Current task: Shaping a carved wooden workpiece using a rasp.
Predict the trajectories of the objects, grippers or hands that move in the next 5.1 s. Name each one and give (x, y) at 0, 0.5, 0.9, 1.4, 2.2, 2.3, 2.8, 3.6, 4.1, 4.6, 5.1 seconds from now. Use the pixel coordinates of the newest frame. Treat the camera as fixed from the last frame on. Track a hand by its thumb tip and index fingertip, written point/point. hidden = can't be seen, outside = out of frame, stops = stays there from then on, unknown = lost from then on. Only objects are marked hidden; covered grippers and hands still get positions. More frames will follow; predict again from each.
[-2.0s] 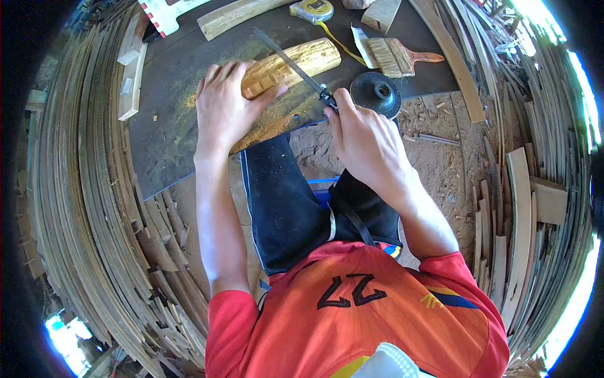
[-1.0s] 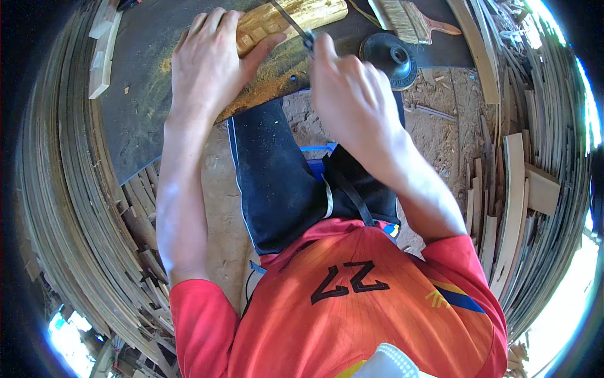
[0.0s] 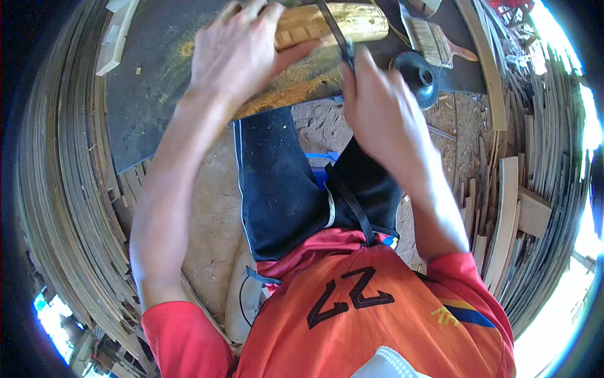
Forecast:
carved wooden workpiece: (323, 24) (328, 22) (323, 20) (324, 22) (325, 22) (328, 23) (327, 25) (300, 31) (326, 26) (328, 17) (323, 22)
long thin rasp with dark handle: (344, 47) (358, 86) (338, 39) (335, 27) (345, 23) (351, 29) (336, 48) (342, 55) (356, 88) (326, 30) (436, 114)
right hand: (351, 81)/(362, 78) (364, 118)/(370, 111) (344, 71)/(353, 72) (344, 69)/(352, 65) (346, 44)/(348, 60) (354, 52)/(359, 68) (346, 79)/(359, 81) (351, 95)/(359, 92) (362, 120)/(368, 120) (339, 78)/(342, 72) (450, 143)/(431, 143)

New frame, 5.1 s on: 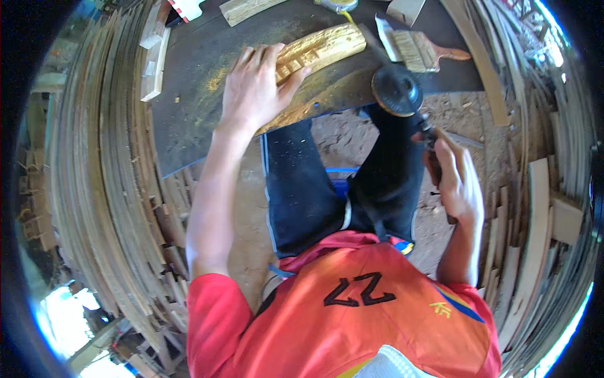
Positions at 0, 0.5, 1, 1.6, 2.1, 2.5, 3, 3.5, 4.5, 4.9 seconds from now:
carved wooden workpiece: (314, 52) (316, 53) (317, 52) (318, 51) (320, 51) (320, 52) (338, 51) (329, 51) (337, 55) (336, 59)
long thin rasp with dark handle: (418, 116) (353, 70) (348, 79) (349, 81) (357, 90) (331, 57) (363, 77) (352, 91) (344, 74) (356, 87)
left hand: (304, 70)/(278, 47) (307, 70)/(279, 47) (306, 70)/(281, 47) (311, 70)/(283, 45) (307, 69)/(276, 48) (315, 74)/(283, 46) (334, 72)/(297, 48) (323, 74)/(293, 51) (329, 78)/(295, 58) (326, 79)/(295, 55)
right hand: (432, 141)/(420, 144) (364, 97)/(374, 88) (359, 107)/(373, 107) (364, 114)/(372, 110) (359, 118)/(371, 114) (339, 84)/(354, 85) (361, 101)/(374, 102) (363, 121)/(374, 114) (353, 105)/(365, 105) (367, 120)/(381, 121)

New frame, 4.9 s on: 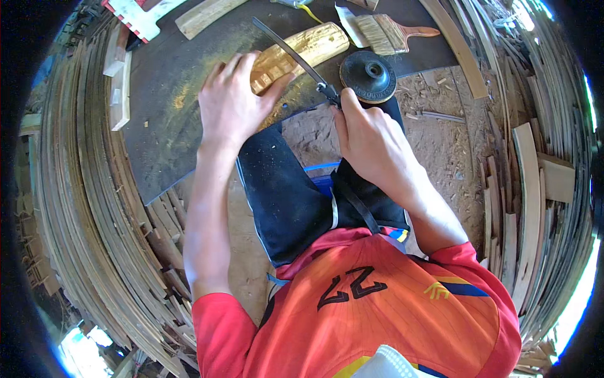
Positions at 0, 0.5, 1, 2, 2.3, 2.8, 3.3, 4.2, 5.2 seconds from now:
carved wooden workpiece: (295, 56) (294, 57) (295, 56) (294, 58) (294, 57) (292, 57) (292, 48) (275, 51) (480, 151)
long thin rasp with dark handle: (320, 81) (330, 84) (317, 89) (325, 80) (319, 82) (307, 68) (294, 59) (321, 87) (472, 183)
left hand: (288, 78)/(253, 59) (288, 79)/(255, 57) (287, 82)/(253, 54) (287, 82)/(252, 56) (285, 80)/(252, 58) (286, 80)/(252, 54) (274, 74)/(249, 51) (259, 67)/(237, 48) (469, 161)/(465, 129)
right hand: (336, 113)/(351, 112) (345, 117)/(358, 111) (325, 118)/(341, 117) (334, 107)/(350, 109) (328, 109)/(345, 110) (319, 99)/(335, 100) (313, 97)/(323, 88) (338, 130)/(348, 118) (461, 203)/(467, 208)

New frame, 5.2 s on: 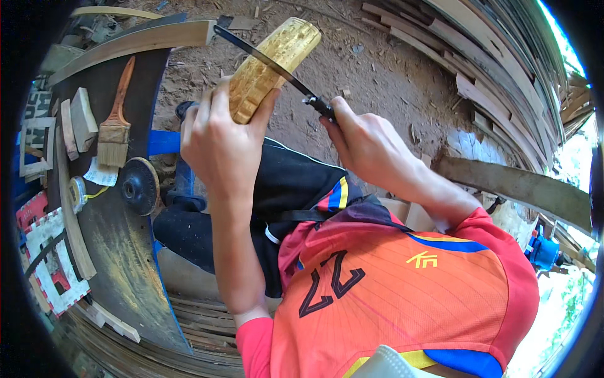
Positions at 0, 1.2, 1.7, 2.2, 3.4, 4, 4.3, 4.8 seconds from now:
carved wooden workpiece: (269, 68) (343, 81) (323, 75) (333, 84) (108, 230) (119, 234) stops
long thin rasp with dark handle: (310, 95) (349, 89) (360, 117) (344, 99) (143, 227) (134, 232) (131, 235) (129, 234)
left hand: (272, 94)/(227, 83) (332, 97)/(306, 77) (322, 96)/(296, 82) (319, 102)/(293, 85) (124, 246)/(107, 260) (136, 243)/(114, 251) stops
right hand: (324, 128)/(339, 120) (359, 116)/(371, 115) (366, 133)/(377, 132) (352, 120)/(364, 120) (166, 234)/(169, 216) (152, 238)/(158, 223) (148, 242)/(156, 226) (143, 238)/(163, 234)

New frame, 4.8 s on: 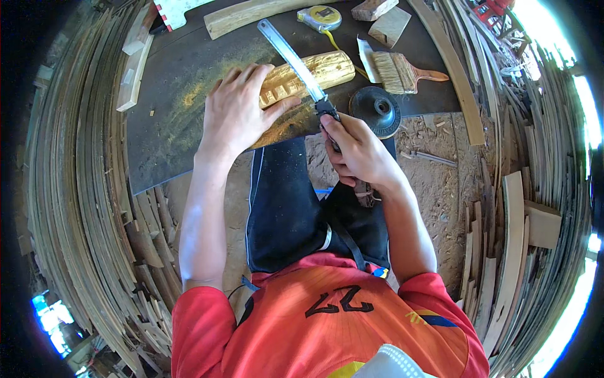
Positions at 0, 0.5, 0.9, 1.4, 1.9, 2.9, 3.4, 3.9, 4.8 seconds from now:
carved wooden workpiece: (300, 78) (301, 79) (301, 78) (306, 84) (304, 80) (300, 69) (297, 69) (317, 55) (504, 144)
long thin rasp with dark handle: (320, 98) (332, 92) (322, 103) (317, 106) (312, 106) (327, 114) (324, 122) (342, 111) (484, 190)
left hand: (292, 102)/(267, 69) (293, 102)/(267, 69) (297, 104)/(268, 69) (302, 104)/(272, 71) (292, 100)/(265, 72) (288, 91)/(258, 72) (278, 90)/(256, 70) (296, 65)/(275, 42) (492, 152)/(490, 108)
right hand: (325, 119)/(331, 142) (333, 118)/(339, 132) (326, 129)/(341, 134) (321, 134)/(337, 137) (317, 131)/(332, 132) (332, 142)/(345, 143) (316, 150)/(325, 140) (333, 147)/(347, 134) (468, 216)/(473, 220)

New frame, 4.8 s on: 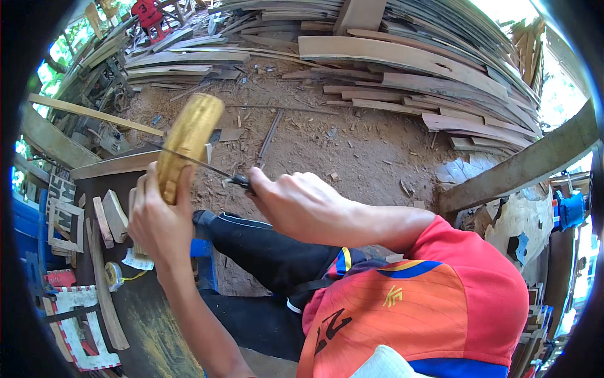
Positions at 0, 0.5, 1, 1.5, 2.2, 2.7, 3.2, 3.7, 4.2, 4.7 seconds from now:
carved wooden workpiece: (187, 145) (201, 158) (164, 173) (175, 196) (156, 225) (152, 259) (154, 318) stops
long thin rasp with dark handle: (231, 177) (235, 186) (224, 197) (198, 218) (189, 242) (184, 272) (183, 309) (178, 319) (180, 319) (175, 313)
left hand: (190, 171)/(154, 166) (196, 179)/(163, 175) (166, 191)/(141, 194) (162, 219)/(138, 219) (160, 248)/(138, 249) (161, 279)/(140, 280) (165, 331)/(153, 341) (170, 331)/(158, 340) stops
right hand: (257, 200)/(266, 187) (256, 205)/(269, 195) (248, 214)/(259, 203) (225, 235)/(238, 221) (217, 256)/(224, 243) (210, 282)/(216, 268) (202, 316)/(205, 301) (195, 323)/(197, 310) (194, 325)/(199, 312) (193, 322)/(200, 313)

